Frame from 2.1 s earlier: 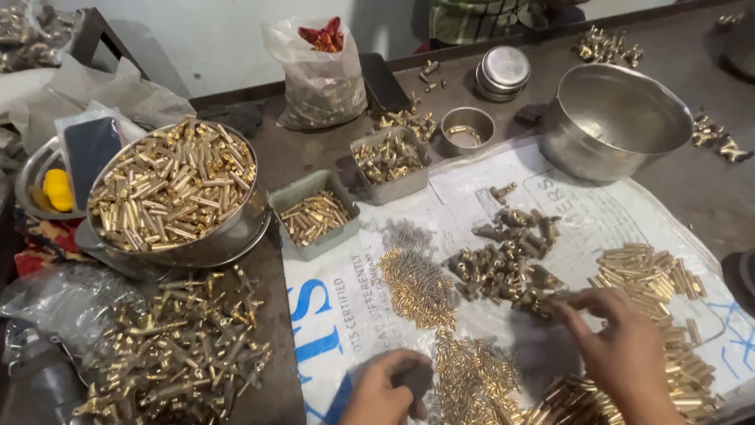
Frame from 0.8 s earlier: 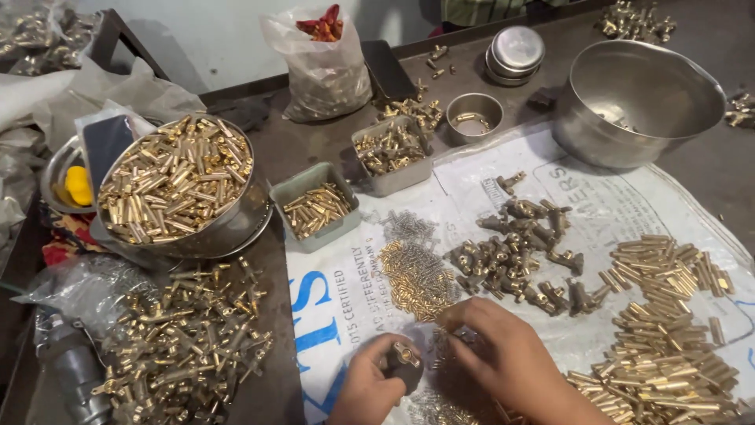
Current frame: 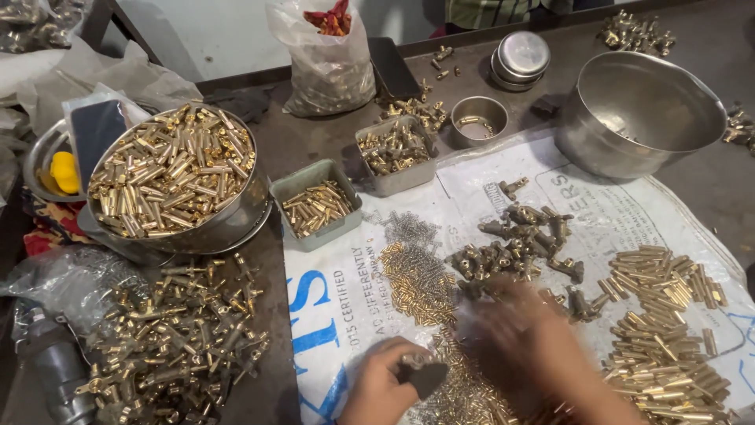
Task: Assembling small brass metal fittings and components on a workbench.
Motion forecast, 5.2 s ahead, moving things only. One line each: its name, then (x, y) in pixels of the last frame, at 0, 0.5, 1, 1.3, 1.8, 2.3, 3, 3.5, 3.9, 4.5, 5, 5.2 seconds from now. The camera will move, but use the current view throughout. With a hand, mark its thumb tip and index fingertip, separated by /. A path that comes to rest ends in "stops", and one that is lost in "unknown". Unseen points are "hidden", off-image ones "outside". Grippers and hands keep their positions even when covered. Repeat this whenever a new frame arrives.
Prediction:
brass valve fitting: hidden hidden hidden hidden hidden hidden hidden (534, 303) (443, 320) (409, 343) (417, 350) (411, 348)
left hand: (427, 381)/(427, 359) (426, 370)/(433, 352) (426, 383)/(432, 364) (428, 385)/(435, 370) (415, 357)/(421, 369) (396, 328)/(412, 357) (395, 343)/(409, 355) (415, 353)/(414, 377) (421, 363)/(437, 342) (413, 365)/(426, 345) (420, 375)/(439, 349) (418, 368)/(436, 345)
right hand: (488, 322)/(485, 313) (580, 279)/(585, 271) (434, 350)/(426, 336) (441, 342)/(434, 323) (429, 370)/(415, 328) (441, 360)/(439, 350) (417, 360)/(420, 348) (518, 308)/(521, 284) (477, 329)/(472, 306) (445, 352)/(443, 337) (452, 347)/(444, 321) (453, 358)/(443, 338)

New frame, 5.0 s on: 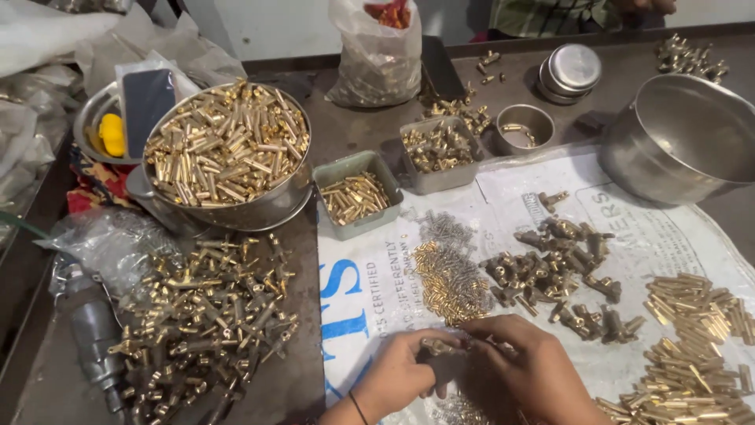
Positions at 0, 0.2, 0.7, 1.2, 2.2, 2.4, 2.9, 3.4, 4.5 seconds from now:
left hand: (439, 370)/(459, 347) (438, 363)/(457, 342) (440, 363)/(454, 349) (437, 370)/(455, 351) (439, 375)/(455, 356) (442, 379)/(453, 358) stops
right hand: (475, 346)/(468, 320) (475, 356)/(465, 336) (469, 356)/(469, 346) (471, 359)/(462, 345) (463, 369)/(458, 351) (461, 371)/(457, 347) (465, 370)/(466, 354) (463, 369)/(464, 352) (465, 368)/(460, 353)

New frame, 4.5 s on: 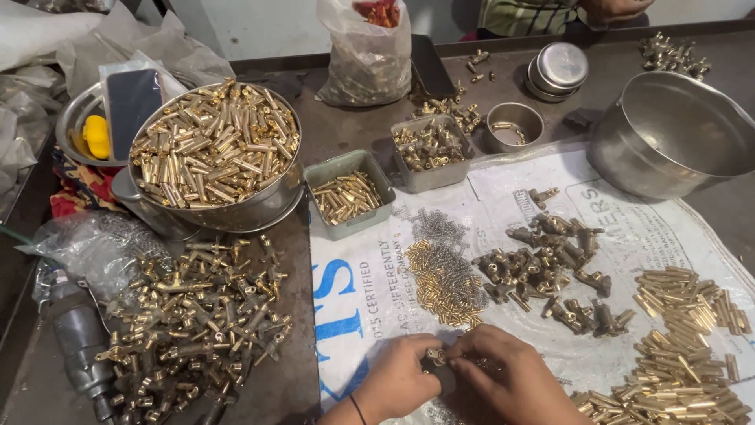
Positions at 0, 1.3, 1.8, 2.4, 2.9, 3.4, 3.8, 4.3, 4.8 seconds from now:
left hand: (439, 376)/(444, 358) (444, 378)/(447, 357) (446, 380)/(450, 357) (446, 380)/(451, 356) (445, 383)/(445, 364) (442, 380)/(449, 356) (441, 377)/(452, 354) (449, 375)/(459, 358) (449, 377)/(459, 362)
right hand: (461, 367)/(456, 352) (459, 369)/(453, 354) (461, 367)/(461, 347) (462, 372)/(465, 354) (457, 369)/(460, 355) (457, 364)/(455, 335) (465, 370)/(460, 356) (657, 355)/(670, 329) (653, 347)/(661, 335)

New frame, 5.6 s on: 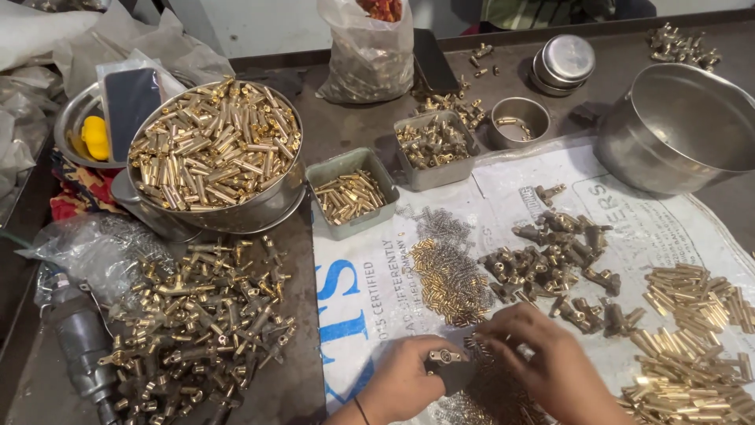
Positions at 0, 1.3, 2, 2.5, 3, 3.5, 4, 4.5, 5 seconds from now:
brass valve fitting: (445, 355) (440, 354) (441, 360) (439, 360) (441, 359) (440, 359) (443, 357) (444, 360) (425, 388)
left hand: (455, 376)/(462, 361) (440, 374)/(453, 355) (444, 379)/(449, 364) (444, 378)/(452, 359) (449, 377)/(458, 354) (443, 377)/(452, 362) (456, 375)/(461, 353) (461, 376)/(460, 353) (448, 366)/(451, 372)
right hand: (493, 349)/(487, 336) (481, 355)/(473, 340) (476, 350)/(468, 338) (473, 354)/(465, 343) (473, 348)/(465, 338) (469, 357)/(461, 347) (478, 341)/(468, 331) (472, 346)/(466, 336) (462, 374)/(453, 349)

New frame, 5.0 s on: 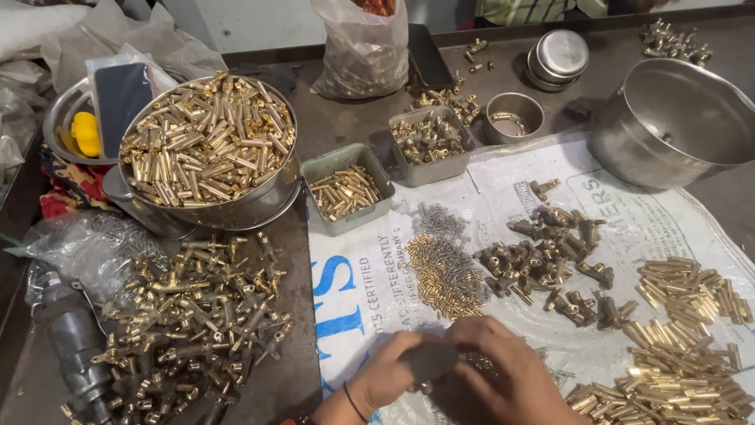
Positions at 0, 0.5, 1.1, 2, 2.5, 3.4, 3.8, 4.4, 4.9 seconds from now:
brass valve fitting: (425, 385) (423, 377) (421, 368) (424, 372) hidden hidden hidden hidden hidden
left hand: (448, 363)/(451, 369) (446, 358)/(455, 359) (428, 329)/(439, 360) (425, 327)/(437, 343) (416, 339)/(422, 335) (471, 376)/(484, 351) (453, 376)/(470, 355) (451, 367)/(471, 348) (460, 318)/(477, 302)
right hand: (462, 371)/(453, 346) (569, 305)/(564, 286) (488, 332)/(484, 318) (443, 358)/(451, 345) (477, 355)/(483, 338) (575, 317)/(588, 299) (578, 320)/(587, 312) (500, 324)/(510, 315) (478, 372)/(470, 362)

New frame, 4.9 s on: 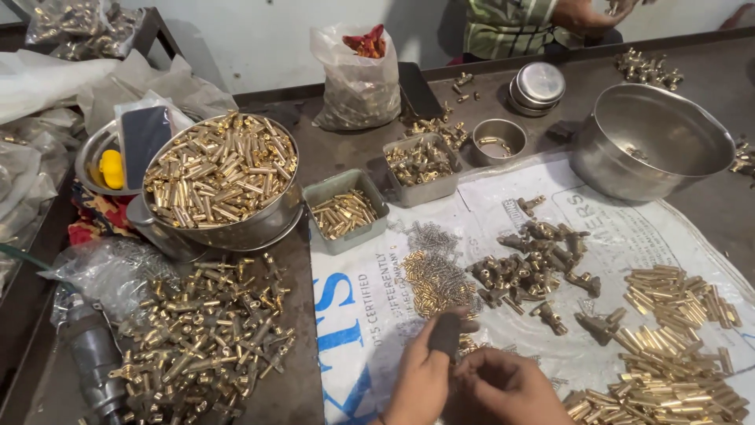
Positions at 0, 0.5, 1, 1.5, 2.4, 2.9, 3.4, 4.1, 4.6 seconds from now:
brass valve fitting: hidden (450, 357) (453, 363) (420, 340) (425, 345) (422, 332) (421, 338) (436, 361) (454, 411)
left hand: (448, 328)/(464, 313) (448, 373)/(463, 350) (457, 387)/(459, 358) (438, 348)/(441, 327) (440, 349)/(443, 335) (431, 351)/(440, 330) (432, 352)/(444, 332) (458, 380)/(466, 364) outside/(467, 404)
right hand: (471, 384)/(464, 374) (491, 359)/(486, 350) (478, 373)/(479, 366) (577, 295)/(577, 282) (555, 296)/(537, 277) unknown

